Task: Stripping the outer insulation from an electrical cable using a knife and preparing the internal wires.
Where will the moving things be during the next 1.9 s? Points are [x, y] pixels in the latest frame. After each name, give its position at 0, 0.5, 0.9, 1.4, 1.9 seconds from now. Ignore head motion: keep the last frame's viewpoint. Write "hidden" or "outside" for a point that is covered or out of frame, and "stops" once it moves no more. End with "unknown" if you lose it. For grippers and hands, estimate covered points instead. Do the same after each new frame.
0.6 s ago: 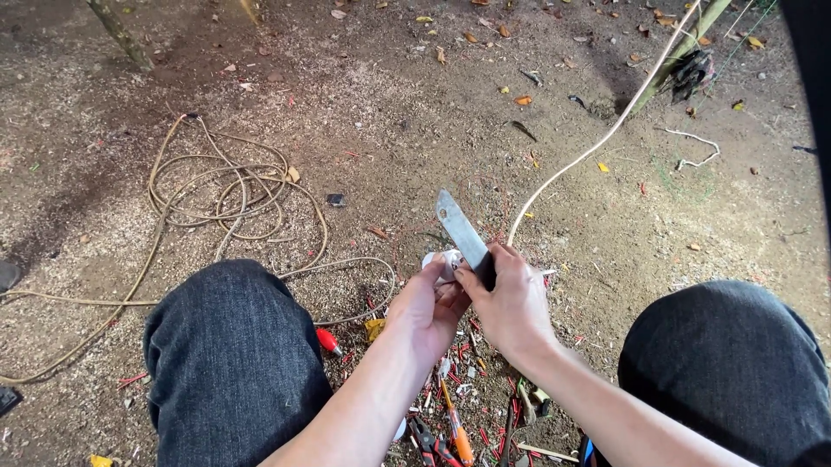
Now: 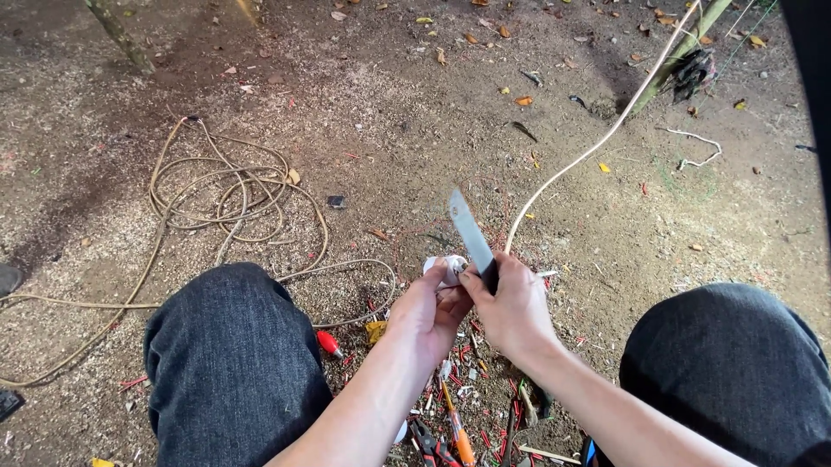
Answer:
knife with dark blue handle: [483, 259] [508, 342] [506, 281] [503, 281] [502, 271]

